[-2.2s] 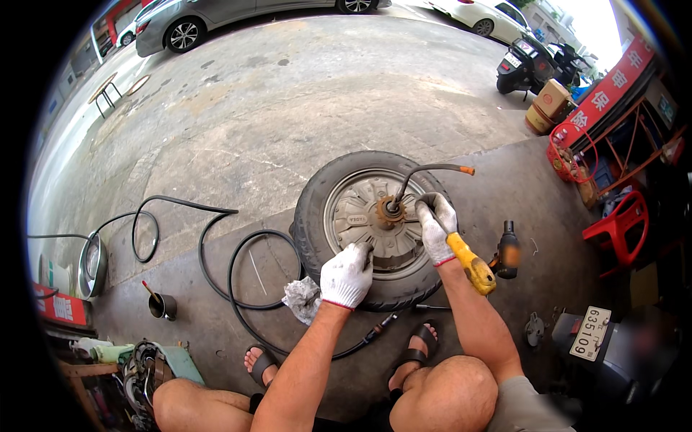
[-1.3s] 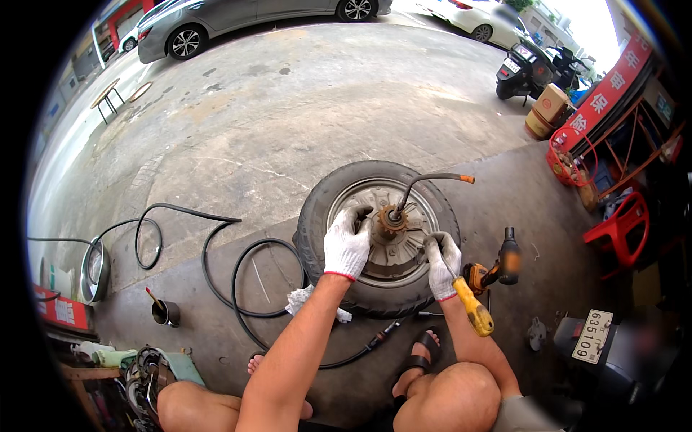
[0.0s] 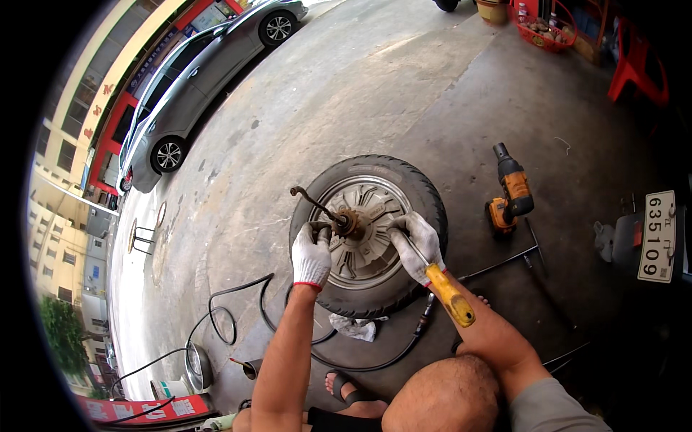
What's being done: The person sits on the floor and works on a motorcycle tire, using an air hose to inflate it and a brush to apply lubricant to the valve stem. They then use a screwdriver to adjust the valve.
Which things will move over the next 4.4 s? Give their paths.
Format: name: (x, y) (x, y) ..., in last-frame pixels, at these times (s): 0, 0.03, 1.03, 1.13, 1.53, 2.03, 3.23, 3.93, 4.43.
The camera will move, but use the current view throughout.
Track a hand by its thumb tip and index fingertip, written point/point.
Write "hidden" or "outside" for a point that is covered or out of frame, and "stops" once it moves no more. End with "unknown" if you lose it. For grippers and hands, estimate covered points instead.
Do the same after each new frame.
yellow-handled screwdriver: (436, 275) (436, 275) (426, 207) (420, 210) (421, 225) (409, 170) (369, 144) (368, 143) (362, 144)
left hand: (326, 231)/(325, 229) (327, 230)/(325, 228) (341, 265)/(334, 265) (341, 266)/(335, 265) (342, 266)/(335, 266) (344, 266)/(337, 266) (350, 261)/(344, 264) stops
right hand: (397, 232)/(397, 227) (397, 232)/(397, 226) (370, 209)/(368, 211) (368, 210)/(365, 212) (366, 221)/(364, 218) (366, 197)/(363, 202) (368, 180)/(366, 179) stops

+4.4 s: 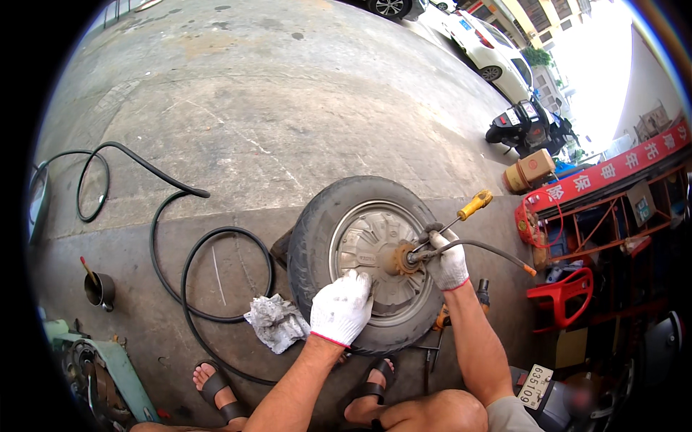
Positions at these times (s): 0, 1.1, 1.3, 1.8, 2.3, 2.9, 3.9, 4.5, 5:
yellow-handled screwdriver: (462, 215) (452, 190) (454, 192) (432, 177) (440, 180) (438, 180) (484, 318) (424, 337) (417, 327)
right hand: (433, 233)/(427, 227) (422, 232)/(416, 224) (423, 229)/(419, 223) (414, 231)/(407, 225) (418, 230)/(410, 226) (419, 232)/(410, 227) (453, 286)/(447, 278) (411, 287)/(411, 279) (406, 281)/(408, 273)

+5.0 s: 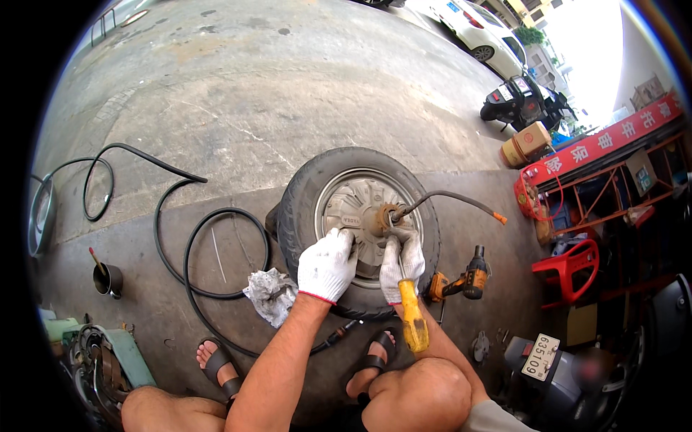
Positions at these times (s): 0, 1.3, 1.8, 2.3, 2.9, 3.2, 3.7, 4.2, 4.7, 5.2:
yellow-handled screwdriver: (407, 288) (429, 297) (433, 288) (428, 286) (396, 295) (391, 292) (406, 290) (418, 294) (421, 286) (424, 301)
right hand: (393, 242)/(393, 234) (400, 250)/(400, 244) (400, 252)/(401, 244) (396, 252)/(396, 242) (384, 246)/(388, 240) (382, 242)/(387, 237) (388, 243)/(392, 239) (396, 253)/(398, 247) (393, 252)/(399, 243) (404, 257)/(414, 252)

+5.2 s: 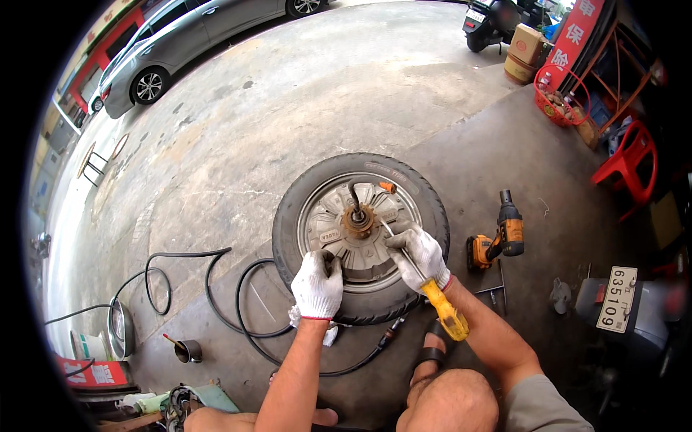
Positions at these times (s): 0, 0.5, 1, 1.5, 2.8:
yellow-handled screwdriver: (430, 288) (420, 267) (406, 292) (413, 278) (433, 255)
right hand: (393, 250)/(395, 242) (377, 249)/(379, 237) (373, 259)/(372, 247) (375, 255)/(370, 240) (384, 224)/(380, 224)

